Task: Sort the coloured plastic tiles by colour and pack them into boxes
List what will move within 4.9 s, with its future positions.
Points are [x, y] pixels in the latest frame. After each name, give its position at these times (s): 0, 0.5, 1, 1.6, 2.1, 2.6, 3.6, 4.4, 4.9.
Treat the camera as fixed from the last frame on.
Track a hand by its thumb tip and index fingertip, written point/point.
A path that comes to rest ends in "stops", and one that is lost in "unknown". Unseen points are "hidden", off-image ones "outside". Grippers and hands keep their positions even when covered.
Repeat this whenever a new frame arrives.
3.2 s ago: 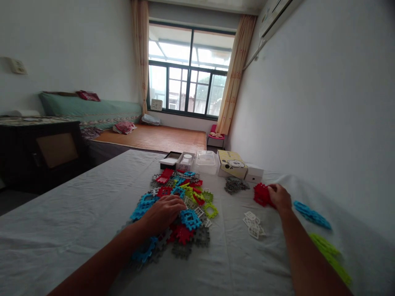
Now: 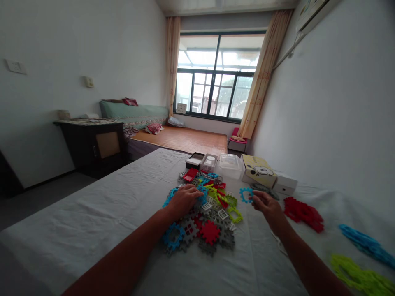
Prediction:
blue square frame tile: [247, 195] [347, 210] hidden hidden hidden hidden hidden hidden hidden
blue square frame tile: [201, 194] [203, 196] [204, 196] [227, 203] hidden hidden hidden hidden hidden
grey plastic tile: hidden hidden hidden hidden [195, 204] [192, 201] [268, 192] hidden hidden
left hand: [197, 200]/[205, 195] [203, 202]/[205, 197] [202, 192]/[204, 193] [203, 194]/[208, 195] [199, 214]/[203, 202] [199, 201]/[200, 202] [203, 194]/[206, 193] [207, 213]/[209, 205] [205, 207]/[206, 198]
right hand: [253, 198]/[251, 195] [353, 210]/[349, 208] [324, 210]/[320, 203] [233, 207]/[233, 202] unknown

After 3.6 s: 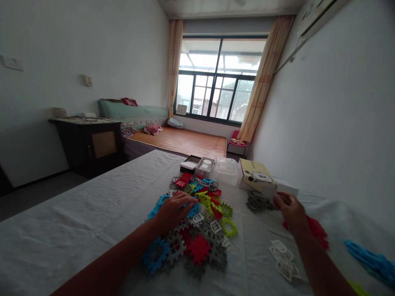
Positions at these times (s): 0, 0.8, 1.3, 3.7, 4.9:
small blue tile: hidden hidden hidden [178, 203] [368, 231]
left hand: [193, 204]/[197, 203] [197, 227]/[200, 217] [196, 219]/[197, 208] [177, 206]/[180, 194] [186, 195]/[190, 191]
right hand: [274, 194]/[276, 192] [254, 200]/[251, 197] [236, 209]/[231, 207] unknown

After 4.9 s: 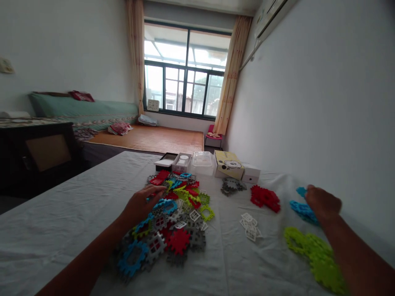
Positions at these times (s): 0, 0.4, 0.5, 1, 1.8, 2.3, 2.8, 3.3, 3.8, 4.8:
blue square frame tile: hidden hidden hidden [150, 204] [194, 207] [321, 210] hidden hidden hidden hidden
solid blue tile: hidden hidden hidden hidden hidden hidden [138, 217] [147, 213] [173, 217] hidden
left hand: [162, 194]/[166, 189] [140, 205]/[138, 200] [143, 208]/[140, 198] [146, 202]/[149, 199] [176, 212]/[176, 211] [165, 197]/[166, 197] [133, 211]/[133, 204] [142, 210]/[153, 194] [170, 214]/[173, 205] [167, 204]/[169, 200]
right hand: [307, 193]/[304, 196] [256, 188]/[256, 191] [241, 189]/[241, 190] [197, 211]/[195, 213] [204, 203]/[200, 201] [328, 209]/[329, 212] [244, 188]/[241, 185] [196, 214]/[191, 215] [182, 221]/[182, 210] unknown

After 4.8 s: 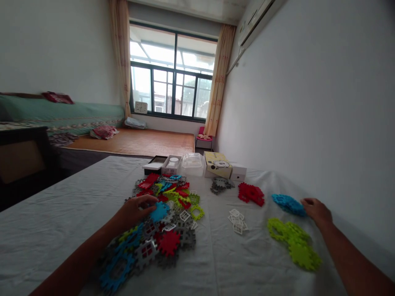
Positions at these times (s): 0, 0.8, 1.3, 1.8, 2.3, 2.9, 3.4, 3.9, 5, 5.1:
solid blue tile: [159, 211] [178, 218] [266, 190] hidden hidden hidden hidden hidden hidden hidden
blue square frame tile: hidden hidden hidden [161, 211] [162, 210] [172, 214] [225, 183] hidden hidden hidden
left hand: [156, 207]/[158, 203] [166, 216]/[172, 211] [163, 211]/[169, 212] [155, 204]/[161, 203] [161, 221]/[163, 212] [166, 212]/[168, 213] [163, 208]/[167, 207] [154, 200]/[158, 198] [143, 214]/[147, 210] [144, 211]/[147, 209]

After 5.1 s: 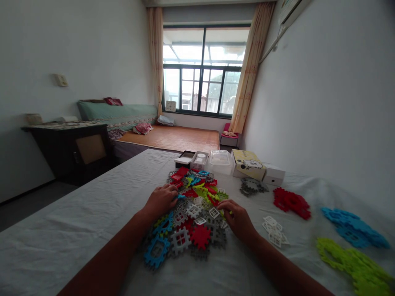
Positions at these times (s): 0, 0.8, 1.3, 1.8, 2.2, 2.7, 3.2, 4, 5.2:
blue triangular tile: [181, 197] [234, 188] [357, 215] hidden hidden hidden hidden hidden hidden
grey plastic tile: hidden hidden hidden hidden hidden hidden [197, 203] [255, 186] hidden
left hand: [177, 199]/[179, 198] [197, 203]/[200, 205] [193, 197]/[196, 197] [174, 190]/[174, 191] [171, 204]/[171, 196] [173, 208]/[181, 205] [191, 199]/[194, 199] [182, 189]/[185, 187] [199, 206]/[201, 208]
right hand: [226, 210]/[218, 211] [240, 191]/[237, 188] [367, 210]/[371, 217] [235, 194]/[231, 190] [226, 209]/[219, 205] [226, 209]/[218, 206] [218, 211]/[213, 201] [266, 190]/[263, 189] [209, 214]/[206, 211]

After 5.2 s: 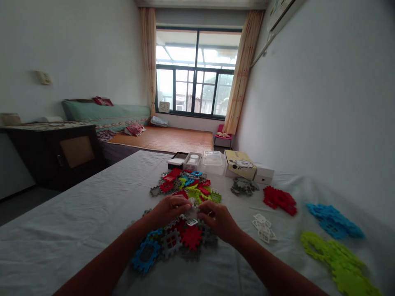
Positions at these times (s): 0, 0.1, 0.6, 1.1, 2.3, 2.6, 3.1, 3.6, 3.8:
grey frame tile: [193, 210] [199, 208] [248, 189] hidden hidden hidden hidden hidden hidden
grey square tile: hidden hidden hidden hidden [197, 210] [247, 186] hidden hidden hidden
small grey tile: hidden hidden hidden hidden hidden hidden hidden [175, 206] [187, 203]
left hand: [190, 207]/[192, 210] [189, 206]/[192, 205] [175, 194]/[179, 193] [165, 211]/[169, 204] [189, 203]/[193, 197] [183, 196]/[187, 191] [180, 211]/[183, 202] [175, 207]/[183, 203] [183, 204]/[189, 202]
right hand: [200, 215]/[197, 212] [209, 206]/[207, 203] [255, 193]/[255, 190] [244, 191]/[241, 185] [207, 207]/[204, 202] [251, 184]/[252, 182] [254, 189]/[252, 180] [227, 198]/[221, 192] [212, 208]/[206, 203]

